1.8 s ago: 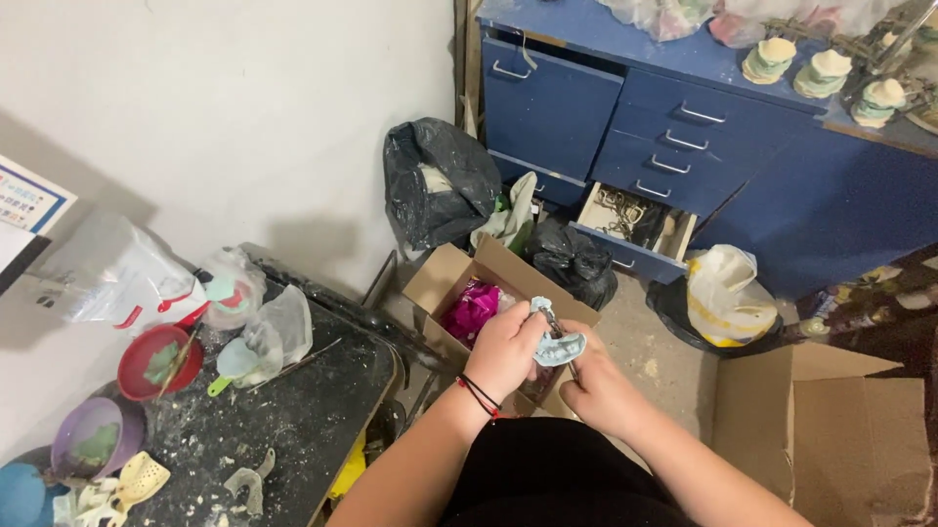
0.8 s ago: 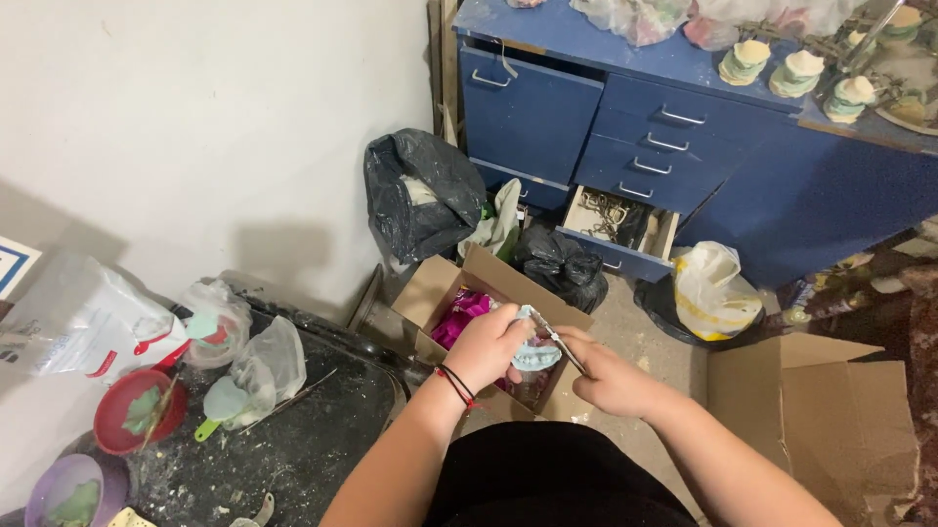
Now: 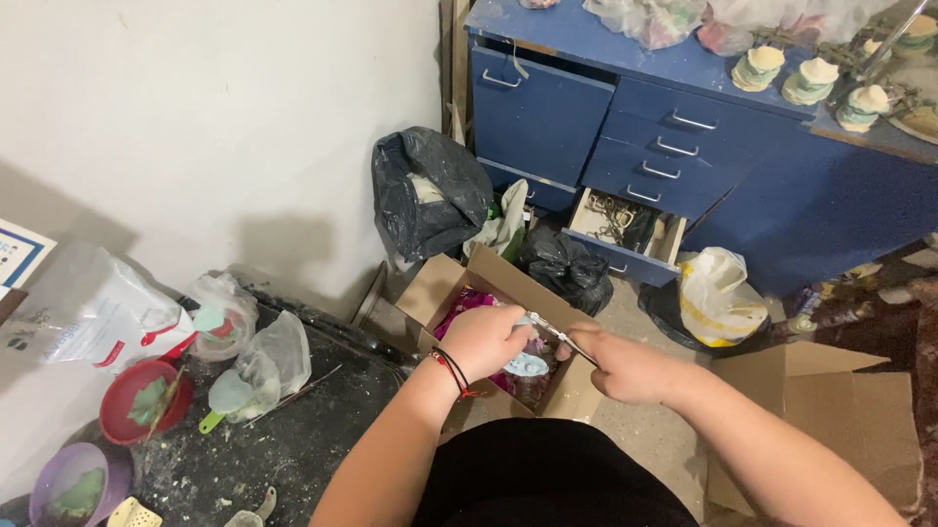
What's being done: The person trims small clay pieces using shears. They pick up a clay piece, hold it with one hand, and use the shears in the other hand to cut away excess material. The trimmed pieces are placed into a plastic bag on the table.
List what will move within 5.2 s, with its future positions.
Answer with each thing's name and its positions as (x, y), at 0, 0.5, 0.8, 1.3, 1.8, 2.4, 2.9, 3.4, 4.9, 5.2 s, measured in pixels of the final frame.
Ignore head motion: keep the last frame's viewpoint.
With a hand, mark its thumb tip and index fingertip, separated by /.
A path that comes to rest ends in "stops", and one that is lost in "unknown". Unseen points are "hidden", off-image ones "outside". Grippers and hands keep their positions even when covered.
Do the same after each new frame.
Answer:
light blue horseshoe-shaped dental cast: (525, 359) (530, 353) (535, 341) (536, 348) (535, 330) (553, 321) (546, 311) (546, 319) (525, 312) (528, 305)
metal shears: (558, 335) (559, 334) (559, 318) (562, 324) (559, 321) (587, 288) (583, 297) (577, 313) stops
left hand: (527, 331)/(508, 341) (527, 327)/(510, 335) (531, 318)/(528, 315) (535, 324)/(516, 331) (532, 308)/(533, 312) (548, 315)/(542, 312) (543, 312)/(540, 295) (542, 321)/(541, 303) (534, 335)/(527, 283) (536, 335)/(538, 273)
right hand: (599, 375)/(566, 363) (594, 371)/(578, 366) (606, 361)/(576, 329) (609, 364)/(575, 338) (605, 347)/(584, 334) (573, 319)/(573, 304) (625, 342)/(594, 303) (613, 348)/(591, 329) (633, 342)/(598, 314) (633, 340)/(608, 325)

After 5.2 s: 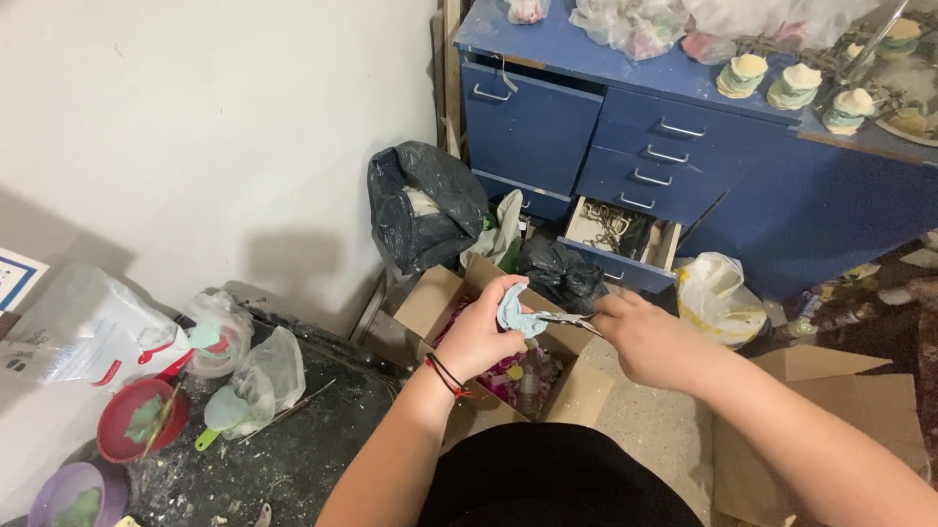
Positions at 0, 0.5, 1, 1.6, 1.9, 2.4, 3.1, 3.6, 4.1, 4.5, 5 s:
light blue horseshoe-shaped dental cast: (516, 313) (520, 306) (517, 302) (507, 303) (512, 304) (524, 301) (521, 303) (507, 299) (525, 295) (517, 294) (524, 312)
metal shears: (564, 319) (558, 323) (553, 325) (551, 342) (557, 338) (557, 333) (556, 333) (556, 315) (561, 310) (570, 310) (559, 313)
left hand: (524, 343)/(526, 282) (527, 336)/(527, 280) (527, 328)/(517, 293) (506, 313)/(515, 290) (505, 306)/(519, 290) (521, 316)/(520, 289) (519, 315)/(516, 293) (502, 303)/(507, 288) (521, 300)/(521, 288) (510, 295)/(521, 293) (531, 321)/(521, 303)
right hand: (623, 347)/(599, 332) (608, 353)/(588, 339) (592, 355)/(583, 346) (592, 379)/(562, 359) (599, 376)/(560, 348) (593, 370)/(559, 344) (576, 361)/(574, 360) (600, 347)/(579, 321) (591, 322)/(577, 296) (567, 342)/(564, 326) (557, 328)/(562, 322)

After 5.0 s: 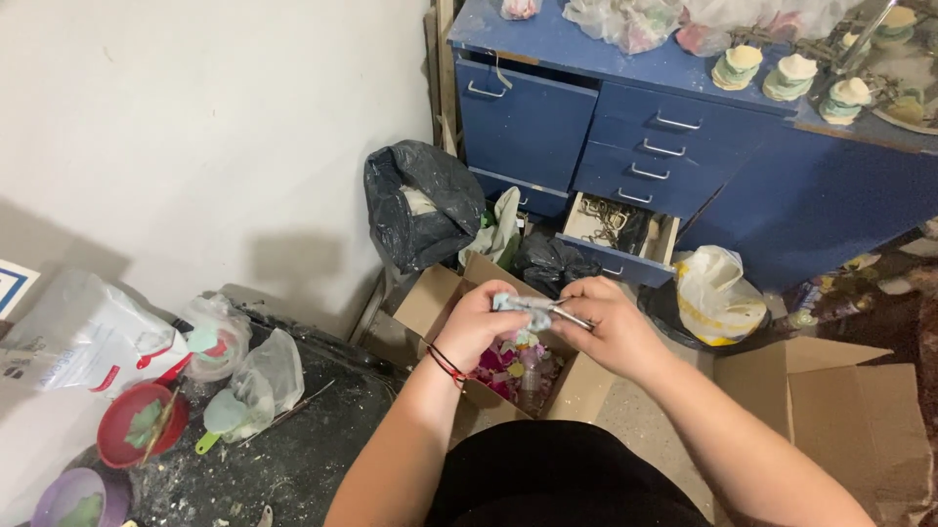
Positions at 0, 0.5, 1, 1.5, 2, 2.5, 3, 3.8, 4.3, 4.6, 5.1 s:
light blue horseshoe-shaped dental cast: (522, 309) (536, 309) (530, 320) (504, 285) (512, 289) (516, 288) (513, 293) (514, 304) (518, 311) (517, 316) (512, 294)
metal shears: (557, 309) (568, 283) (554, 270) (551, 330) (558, 335) (559, 328) (557, 328) (560, 328) (562, 329) (560, 333) (551, 333)
left hand: (529, 318)/(519, 299) (539, 311)/(530, 300) (539, 321)/(529, 316) (510, 288)/(496, 271) (515, 290)/(501, 280) (515, 290)/(503, 276) (518, 297)/(508, 280) (519, 306)/(512, 291) (525, 314)/(521, 299) (520, 318)/(519, 305) (518, 299)/(522, 311)
right hand: (555, 324)/(560, 318) (554, 312)/(554, 306) (549, 295)/(543, 288) (560, 378)/(527, 331) (571, 371)/(537, 333) (570, 361)/(549, 338) (575, 364)/(548, 344) (582, 364)/(560, 353) (588, 366)/(562, 343) (585, 364)/(569, 357) (568, 378)/(539, 343)

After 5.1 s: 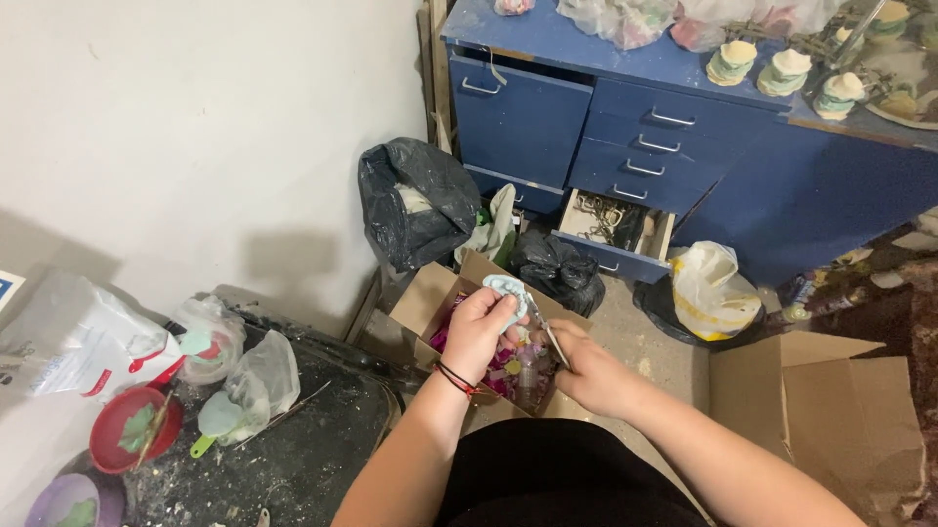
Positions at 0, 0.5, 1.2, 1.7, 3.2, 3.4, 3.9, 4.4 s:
light blue horseshoe-shaped dental cast: (509, 293) (514, 299) (519, 313) (518, 311) (521, 312) (521, 312) (512, 305) (517, 317)
metal shears: (548, 331) (552, 324) (557, 331) (558, 331) (559, 333) (559, 332) (551, 316) (568, 295)
left hand: (515, 297)/(519, 309) (519, 309)/(520, 315) (524, 315)/(524, 332) (522, 312)/(523, 327) (526, 318)/(521, 326) (523, 316)/(517, 331) (517, 310)/(522, 304) (527, 320)/(519, 331)
right hand: (566, 376)/(536, 341) (569, 361)/(550, 352) (574, 362)/(552, 346) (575, 363)/(558, 344) (584, 373)/(553, 350) (585, 366)/(571, 359) (589, 363)/(577, 332) (600, 343)/(583, 307)

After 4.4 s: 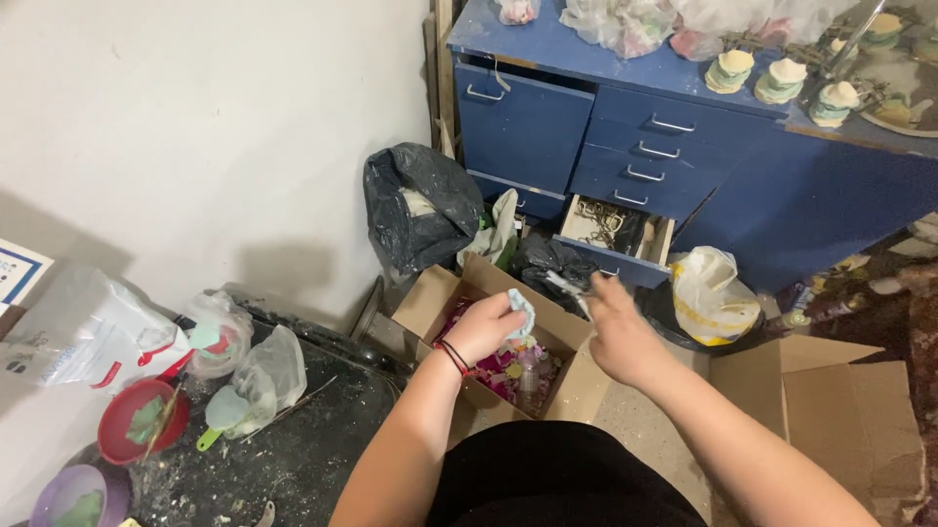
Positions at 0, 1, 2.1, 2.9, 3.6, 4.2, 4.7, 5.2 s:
light blue horseshoe-shaped dental cast: (520, 312) (533, 342) (420, 402) outside outside outside outside outside
metal shears: (570, 291) (559, 331) (501, 311) (303, 445) (309, 449) stops
clear gray impression tray: (267, 515) (267, 515) (267, 515) (267, 515) outside outside stops
green impression tray: (213, 433) (213, 433) (213, 433) (213, 433) (213, 433) (229, 427) outside (234, 481)
light blue rounded dental cast: (226, 408) (226, 408) (226, 408) (226, 408) (226, 408) (230, 406) outside (207, 486)
clear plastic bag: (270, 375) (270, 375) (270, 375) (270, 375) (270, 375) (273, 368) (190, 523) (247, 504)
left hand: (530, 314)/(522, 326) (539, 343)/(545, 344) (430, 394)/(428, 394) outside outside outside outside outside/(252, 525)
right hand: (601, 338)/(585, 303) (585, 365)/(576, 354) (546, 335)/(510, 307) (308, 486)/(280, 483) outside/(170, 493) (231, 420)/(252, 384) outside (243, 477)/(237, 463)

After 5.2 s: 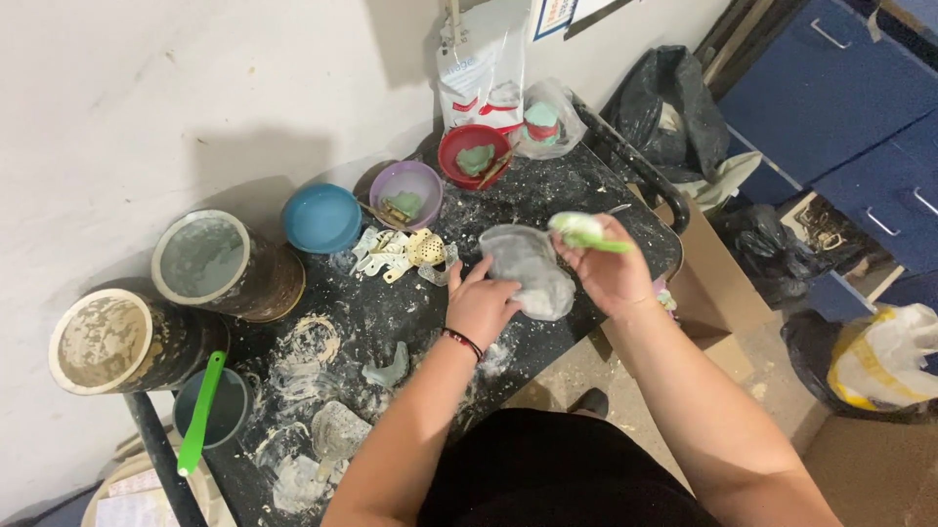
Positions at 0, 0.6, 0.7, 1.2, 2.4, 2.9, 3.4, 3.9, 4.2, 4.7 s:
green impression tray: (586, 234) (536, 322) (533, 319) (491, 311) (527, 298) (526, 316) (506, 329) stops
light blue rounded dental cast: (575, 224) (516, 303) (510, 306) (472, 313) (458, 339) (490, 323) (729, 320) (901, 296) outside outside
clear plastic bag: (528, 269) (517, 241) stops
left hand: (517, 300)/(517, 288) (537, 331)/(501, 271) (528, 336)/(502, 278) (509, 332)/(476, 288) (471, 357)/(456, 303) (451, 292)/(519, 306) (723, 258)/(743, 302) (895, 314)/(892, 286) outside outside
right hand: (599, 235)/(585, 223) (526, 313)/(528, 265) (528, 300)/(531, 273) (510, 330)/(489, 301) (536, 281)/(524, 283) (544, 308)/(535, 288) (746, 308)/(747, 293) outside/(937, 272) (928, 280)/(916, 267) outside

